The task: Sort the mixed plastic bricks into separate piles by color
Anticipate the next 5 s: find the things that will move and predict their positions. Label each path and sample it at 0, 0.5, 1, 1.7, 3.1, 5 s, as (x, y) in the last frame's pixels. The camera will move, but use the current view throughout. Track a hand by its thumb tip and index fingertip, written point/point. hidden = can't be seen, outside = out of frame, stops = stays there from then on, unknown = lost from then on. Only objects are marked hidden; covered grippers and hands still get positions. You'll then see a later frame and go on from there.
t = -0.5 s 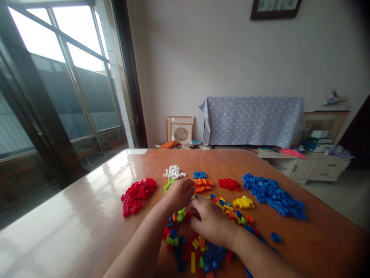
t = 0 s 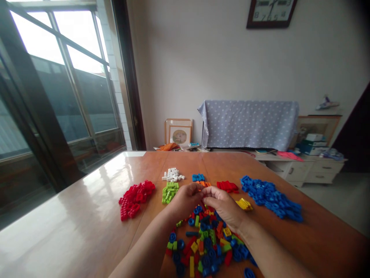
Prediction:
small red brick: (204, 192) (234, 185) (219, 183) (215, 185) (225, 183) (221, 184)
left hand: (207, 194)/(208, 196) (203, 187)/(199, 194) (200, 185)/(195, 191) (199, 185)/(196, 192) (196, 184)/(194, 191) (196, 186)/(195, 191)
right hand: (203, 198)/(201, 196) (233, 177)/(235, 176) (218, 180)/(220, 181) (215, 181)/(215, 184) (227, 180)/(229, 182) (224, 189)/(219, 183)

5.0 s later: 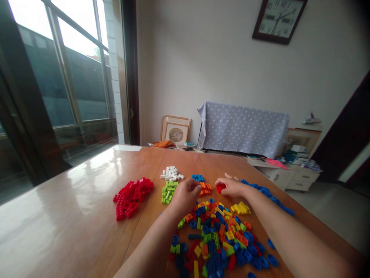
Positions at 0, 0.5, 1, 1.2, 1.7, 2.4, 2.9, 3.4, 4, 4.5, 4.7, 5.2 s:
left hand: (201, 187)/(199, 192) (201, 187)/(200, 191) (201, 187)/(199, 191) (201, 187)/(200, 191) (200, 186)/(198, 191) (199, 187)/(198, 191) (196, 195)/(200, 194) (204, 220)/(207, 222) (203, 217)/(208, 214) (216, 209)/(216, 200) (216, 208)/(216, 198) (198, 206)/(201, 201)
right hand: (224, 191)/(218, 185) (228, 183)/(230, 185) (225, 184)/(228, 187) (230, 182)/(230, 185) (232, 191)/(225, 182) (229, 187)/(223, 182) (232, 207)/(223, 202) (227, 232)/(219, 226) (233, 219)/(227, 221) (233, 212)/(226, 213) stops

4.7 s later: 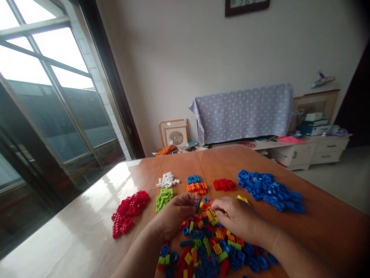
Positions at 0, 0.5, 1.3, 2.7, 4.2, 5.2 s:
left hand: (198, 213)/(200, 201) (182, 213)/(187, 207) (204, 225)/(205, 221) (205, 208)/(208, 208) (211, 218)/(211, 222) (209, 217)/(209, 219)
right hand: (220, 213)/(214, 216) (220, 210)/(216, 214) (216, 216)/(214, 219) (270, 175)/(268, 170) (278, 180)/(277, 179) (243, 183)/(241, 180)

